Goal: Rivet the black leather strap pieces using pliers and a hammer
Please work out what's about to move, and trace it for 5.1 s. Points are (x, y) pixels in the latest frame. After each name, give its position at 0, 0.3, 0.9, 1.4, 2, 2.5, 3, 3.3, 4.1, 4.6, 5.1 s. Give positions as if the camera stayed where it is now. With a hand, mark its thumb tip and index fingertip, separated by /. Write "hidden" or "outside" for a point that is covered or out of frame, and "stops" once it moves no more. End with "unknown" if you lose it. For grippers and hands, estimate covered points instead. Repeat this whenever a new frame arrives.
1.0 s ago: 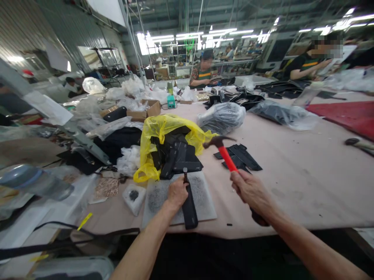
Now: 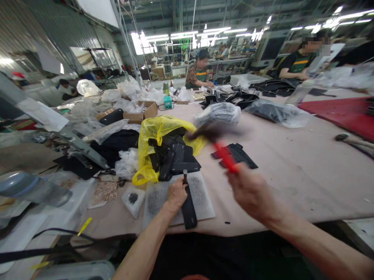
claw hammer with red and black handle: (235, 173) (232, 183) (229, 188) stops
metal punch tool: (185, 177) (185, 177) (183, 175) (169, 177) (170, 182) (163, 182) stops
black leather strap piece: (189, 205) (189, 205) (188, 204) (187, 204) (188, 204) (187, 205) (206, 186) (207, 187) (198, 217) (196, 217) (195, 218)
left hand: (184, 184)/(186, 182) (184, 184)/(186, 181) (183, 181)/(185, 179) (177, 182)/(177, 182) (177, 186)/(178, 185) (172, 183)/(171, 183) stops

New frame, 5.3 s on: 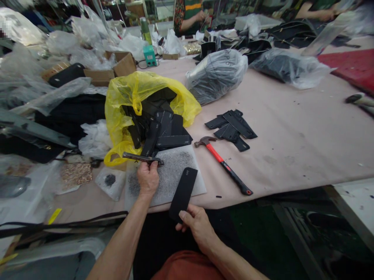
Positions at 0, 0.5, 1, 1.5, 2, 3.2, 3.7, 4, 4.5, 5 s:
metal punch tool: (143, 159) (144, 159) (144, 159) (145, 159) (143, 159) (145, 158) (151, 162) (153, 164) (155, 164) (160, 163)
black leather strap piece: (183, 194) (179, 187) (177, 180) (174, 184) (175, 182) (174, 162) (166, 157) stops
left hand: (155, 162)/(154, 163) (154, 162)/(154, 162) (154, 162)/(154, 162) (154, 162)/(155, 162) (153, 162)/(154, 163) (154, 162)/(155, 162) (159, 167)/(162, 165) (162, 168)/(164, 165) (164, 167)/(166, 164) (165, 167)/(168, 164)
right hand: (180, 210)/(176, 214) (184, 170)/(171, 165) (182, 176)/(178, 166) (176, 184)/(173, 171) (179, 184)/(174, 177) (179, 181)/(178, 168) (171, 175)/(172, 162) stops

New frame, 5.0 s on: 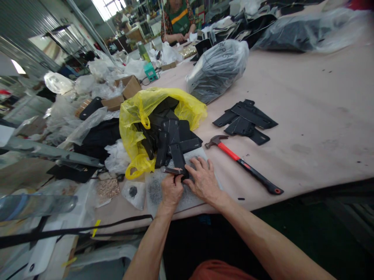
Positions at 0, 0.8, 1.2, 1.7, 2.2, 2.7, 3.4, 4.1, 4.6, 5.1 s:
claw hammer with red and black handle: (240, 161) (238, 160) (234, 164) (238, 152) (222, 164) (231, 161) (243, 165) stops
metal punch tool: (173, 171) (182, 166) (182, 169) (180, 166) (182, 168) (179, 165) (175, 169) (165, 170) (157, 170) (159, 169)
black leather strap piece: (178, 161) (177, 159) (177, 159) (177, 159) (177, 159) (177, 159) (177, 159) (179, 163) (181, 162) (193, 161)
left hand: (178, 174)/(181, 170) (181, 175)/(184, 171) (180, 175)/(182, 172) (180, 175)/(183, 172) (180, 175)/(183, 172) (180, 175)/(182, 171) (179, 174)/(181, 170) (173, 174)/(176, 171) (167, 173)/(168, 170) (168, 172)/(170, 170)
right hand: (186, 179)/(185, 166) (229, 166)/(231, 156) (229, 173)/(231, 171) (220, 168)/(232, 173) (205, 178)/(224, 185) (221, 173)/(233, 181) (187, 178)/(182, 168) (187, 171)/(185, 164) (178, 157)/(178, 150) (191, 156)/(190, 154)

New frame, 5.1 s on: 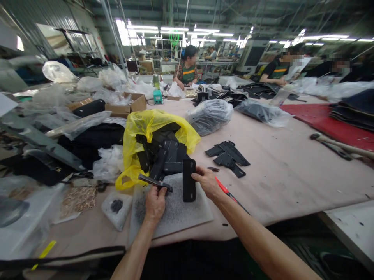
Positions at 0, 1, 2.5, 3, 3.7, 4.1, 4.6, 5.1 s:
black leather strap piece: (189, 180) (210, 173) (229, 147) (231, 153) stops
right hand: (192, 174)/(190, 173) (230, 153)/(224, 163) (234, 136)/(231, 133) (171, 164)/(173, 160) unknown

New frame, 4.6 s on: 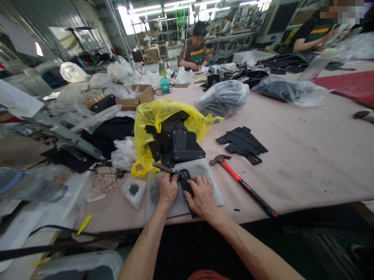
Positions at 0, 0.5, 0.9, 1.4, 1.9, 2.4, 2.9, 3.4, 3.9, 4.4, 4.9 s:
claw hammer with red and black handle: (240, 180) (240, 180) (240, 180) (240, 180) (240, 180) (238, 179) (239, 159) (247, 150) (226, 172) (230, 177) (233, 181)
metal punch tool: (167, 170) (172, 168) (173, 168) (176, 168) (180, 167) (184, 165) (184, 165) (185, 165) (186, 167) (184, 165) (171, 158)
left hand: (176, 174)/(177, 174) (179, 174)/(180, 173) (180, 172)/(182, 171) (181, 172)/(183, 170) (182, 173)/(184, 172) (184, 173)/(186, 170) (182, 174)/(185, 171) (183, 174)/(185, 171) (183, 174)/(185, 171) (185, 173)/(188, 169) (178, 166)/(179, 168)
right hand: (186, 191)/(187, 184) (186, 195)/(186, 184) (187, 193)/(187, 183) (186, 193)/(187, 182) (187, 194)/(187, 182) (238, 182)/(239, 178) (235, 166)/(239, 175) (236, 157)/(239, 166) (225, 168)/(234, 175) (227, 174)/(227, 174) (187, 198)/(186, 184)

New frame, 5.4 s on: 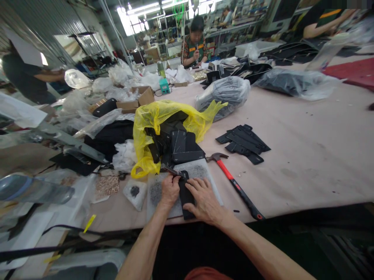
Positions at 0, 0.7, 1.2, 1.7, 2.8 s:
metal punch tool: (171, 170) (170, 174) (173, 175) (174, 177) (184, 173)
black leather strap piece: (186, 195) (182, 173) (182, 170) (183, 169) (182, 172)
left hand: (177, 176)/(180, 176) (177, 180)/(179, 179) (180, 181)/(183, 178) (181, 181)/(184, 178) (184, 182)/(186, 179)
right hand: (185, 207)/(184, 187) (186, 193)/(184, 175) (190, 187)/(187, 179) (191, 187)/(188, 178) (226, 179)/(227, 182)

